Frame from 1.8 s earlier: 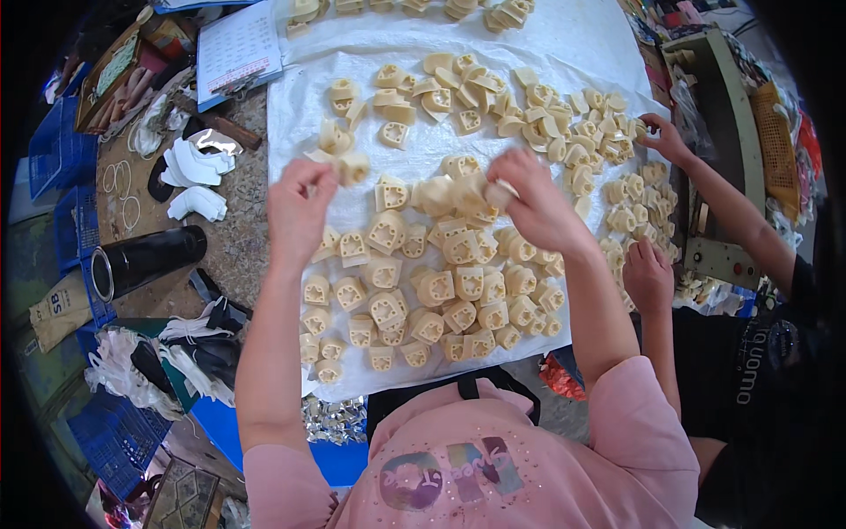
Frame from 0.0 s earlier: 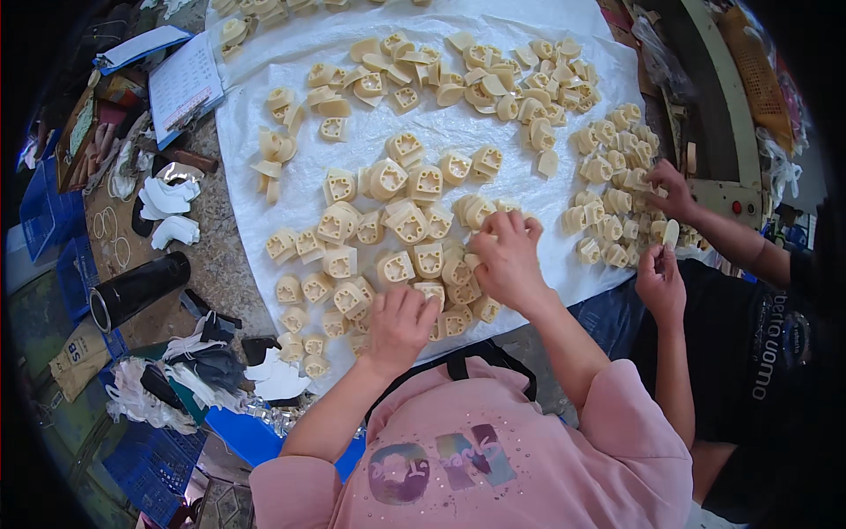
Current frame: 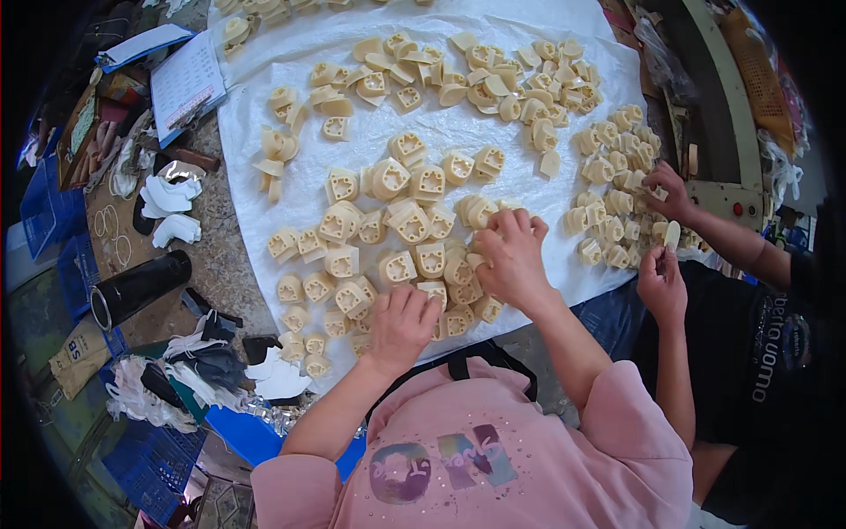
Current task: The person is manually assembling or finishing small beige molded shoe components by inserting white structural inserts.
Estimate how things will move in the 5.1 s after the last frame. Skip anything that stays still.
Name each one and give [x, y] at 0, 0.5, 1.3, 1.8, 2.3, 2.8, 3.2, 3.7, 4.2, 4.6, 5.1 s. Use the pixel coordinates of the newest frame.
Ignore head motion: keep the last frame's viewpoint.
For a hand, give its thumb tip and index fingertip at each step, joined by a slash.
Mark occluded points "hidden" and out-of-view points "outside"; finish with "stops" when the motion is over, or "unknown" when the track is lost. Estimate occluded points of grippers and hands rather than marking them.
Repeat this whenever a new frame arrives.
beige molded heel piece: [431, 294] [365, 307] stops
beige molded heel piece: [268, 168] [268, 168] [233, 173] [272, 173] [277, 180] [277, 185] [266, 202] [287, 198] [316, 195] hidden hidden
beige molded heel piece: [279, 145] [279, 145] [279, 145] [279, 145] [279, 145] [279, 145] [279, 145] [279, 145] [293, 138] [304, 140] [305, 195]
left hand: [425, 316]/[433, 302] [293, 191]/[262, 155] [253, 165]/[234, 152] [291, 167]/[266, 142] [300, 184]/[283, 155] [298, 191]/[268, 164] [290, 209]/[261, 186] [298, 208]/[283, 186] [313, 200]/[310, 185] [324, 165]/[301, 139] [310, 209]/[298, 179]
right hand: [493, 261]/[481, 247] [365, 152]/[354, 134] [368, 169]/[355, 159] [321, 176]/[319, 171] [382, 146]/[362, 141] [367, 162]/[349, 153] [317, 185]/[311, 186] [308, 151]/[302, 149] [332, 138]/[310, 132] [321, 143]/[322, 141] [377, 178]/[368, 171]

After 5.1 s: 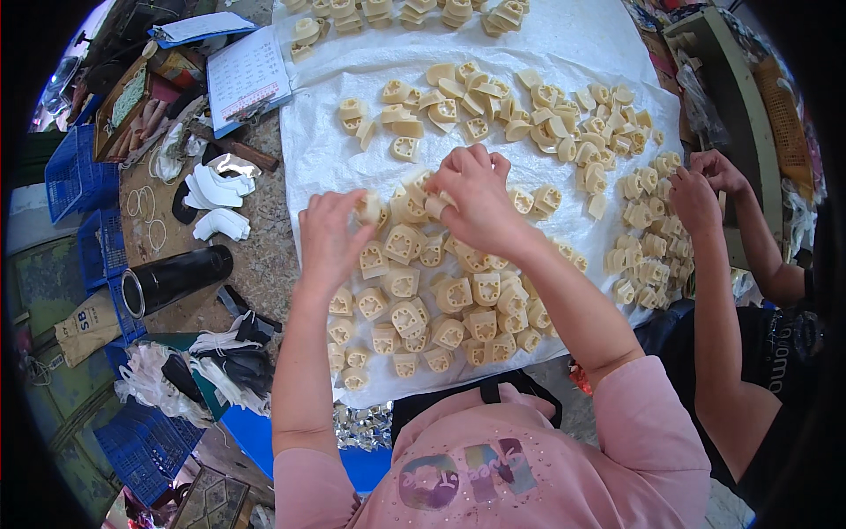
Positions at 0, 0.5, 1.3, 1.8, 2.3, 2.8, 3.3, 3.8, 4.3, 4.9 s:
beige molded heel piece: [369, 208] [415, 196] [415, 196] [415, 196] [415, 196] [415, 196] hidden hidden hidden hidden
beige molded heel piece: [404, 148] [404, 148] [407, 152] [475, 169] [475, 175] [475, 175] [475, 175] [475, 175] hidden hidden
beige molded heel piece: [366, 132] [366, 132] [344, 132] [403, 219] [394, 272] [396, 255] [390, 262] [390, 262] hidden hidden
beige molded heel piece: [476, 128] [476, 128] [476, 128] [476, 128] [476, 128] [476, 128] [501, 159] [527, 193] [555, 201] [549, 197]
beige molded heel piece: hidden hidden hidden [401, 117] [401, 117] [401, 117] [408, 113] [413, 120] [518, 196] [484, 182]
left hand: [369, 222]/[360, 190] [364, 193]/[362, 175] [347, 146]/[338, 138] [397, 232]/[395, 213] [378, 285]/[392, 264] [396, 284]/[395, 265] [406, 128]/[420, 116] [408, 128]/[409, 110] [512, 211]/[530, 174] [474, 185]/[501, 163]
right hand: [443, 201]/[436, 192] [445, 180]/[430, 174] [417, 159]/[413, 158] [494, 174]/[497, 164] [516, 266]/[510, 258] [519, 193]/[508, 170] [479, 138]/[475, 133] [546, 210]/[537, 201] [541, 210]/[543, 193] [560, 216]/[553, 194]

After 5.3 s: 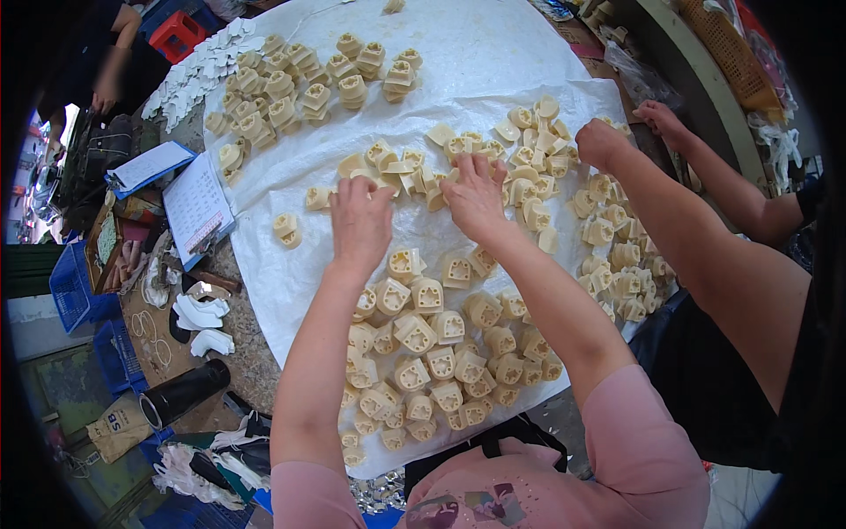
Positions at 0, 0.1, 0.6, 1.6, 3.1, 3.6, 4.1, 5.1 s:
beige molded heel piece: hidden [426, 206] [503, 248] [524, 317] [534, 346] stops
beige molded heel piece: hidden hidden [403, 165] [488, 278] [505, 305] [476, 304] [481, 305] [478, 316]
left hand: [380, 212]/[387, 192] [395, 202]/[406, 183] [400, 181]/[406, 165] [487, 278]/[478, 266] [483, 325]/[501, 295] [477, 334]/[502, 307] [477, 315]/[497, 298] [431, 196]/[432, 186]
right hand: [454, 198]/[447, 192] [449, 205]/[444, 201] [520, 269]/[521, 251] [546, 324]/[546, 315] [556, 351]/[551, 335] [533, 269]/[528, 251] [502, 207]/[498, 206] [509, 225]/[499, 206]

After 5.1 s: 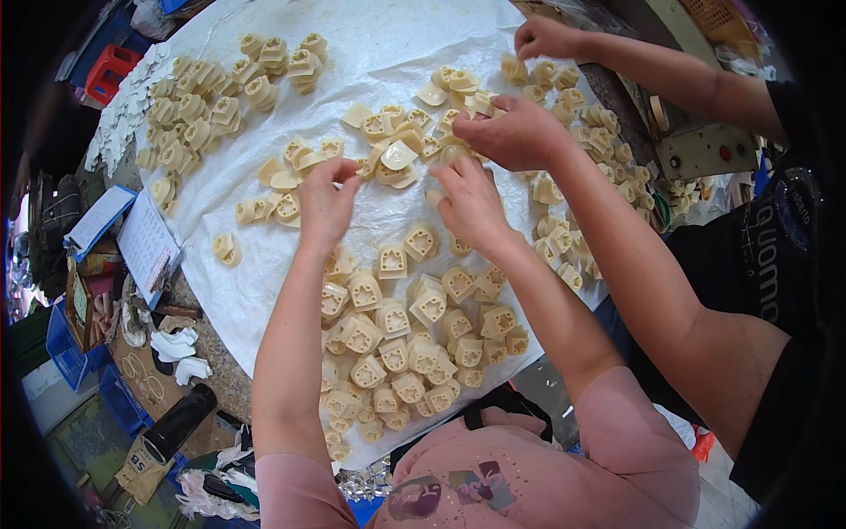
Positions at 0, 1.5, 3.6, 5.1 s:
left hand: [359, 183]/[358, 172] [378, 163]/[367, 154] [363, 142]/[375, 128] [352, 218]/[348, 207]
right hand: [449, 197]/[434, 180] [427, 183]/[423, 175] [421, 165]/[413, 161] [424, 187]/[411, 183]

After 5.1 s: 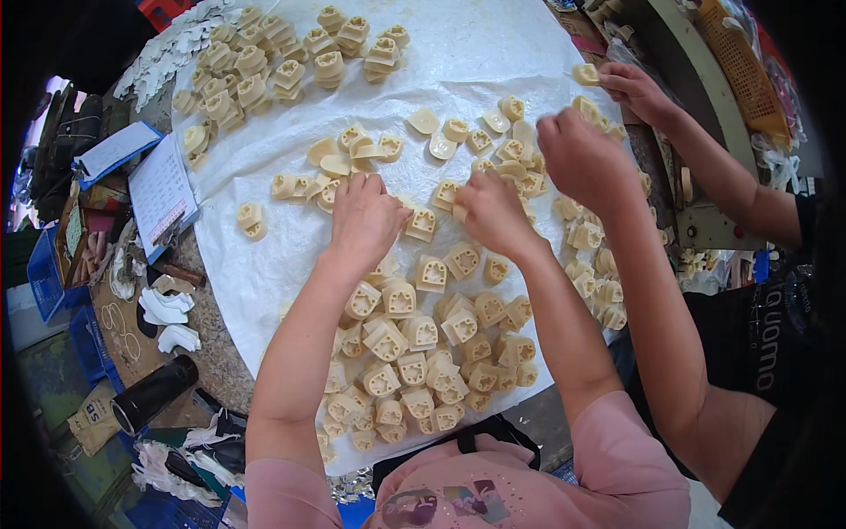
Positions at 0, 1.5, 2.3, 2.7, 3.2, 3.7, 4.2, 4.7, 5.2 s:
beige molded heel piece: hidden [446, 195] [442, 197] [422, 216] [451, 195] [451, 195] hidden hidden hidden
left hand: [398, 220]/[396, 208] [330, 188]/[326, 165] [330, 216]/[334, 193] [383, 232]/[386, 206] [409, 226]/[417, 205] [319, 200]/[319, 174] [324, 228]/[330, 201] [407, 237]/[418, 213] [316, 239]/[319, 228]
right hand: [475, 207]/[464, 200] [471, 185]/[466, 183] [460, 199]/[459, 193] [439, 218]/[437, 211] [484, 193]/[479, 176] [366, 205]/[354, 196] [471, 205]/[454, 199] [480, 191]/[477, 176] [363, 200]/[352, 194]

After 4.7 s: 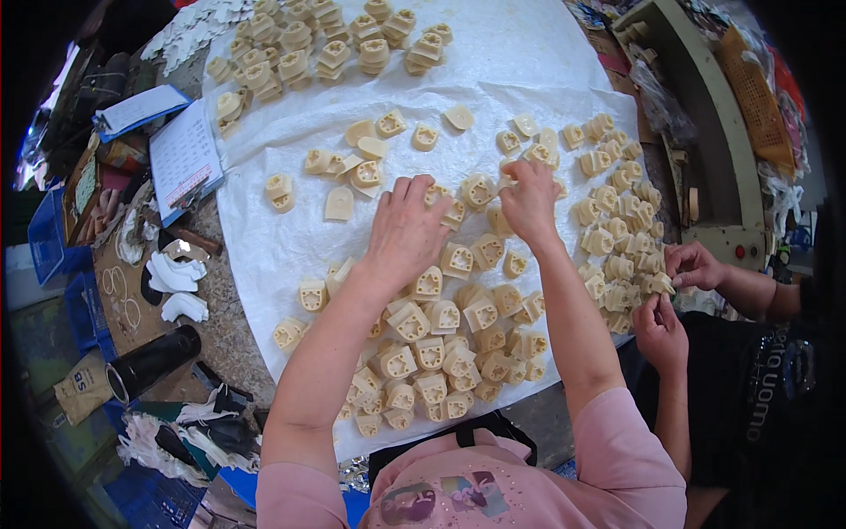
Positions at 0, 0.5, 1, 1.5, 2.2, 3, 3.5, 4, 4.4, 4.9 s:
beige molded heel piece: [340, 204] [344, 203] [343, 215] [366, 218] [361, 220] [361, 220] hidden hidden hidden hidden
beige molded heel piece: [366, 176] [365, 179] [379, 184] [372, 181] [354, 175] [375, 188] [379, 195] hidden hidden hidden
left hand: [435, 223]/[448, 201] [340, 219]/[344, 208] [332, 223]/[337, 216] [353, 215]/[355, 208] [359, 186]/[367, 181] [359, 219]/[360, 202] [374, 203]/[372, 188] [393, 218]/[395, 212] [364, 175]/[372, 166] [378, 165]/[381, 157]
right hand: [504, 189]/[502, 174] [392, 185]/[381, 178] [407, 180]/[392, 175] [396, 183]/[393, 177] [383, 185]/[386, 177] [407, 183]/[392, 173] [410, 192]/[393, 181] [446, 150]/[438, 138] [447, 146]/[440, 140] [424, 171]/[416, 161]

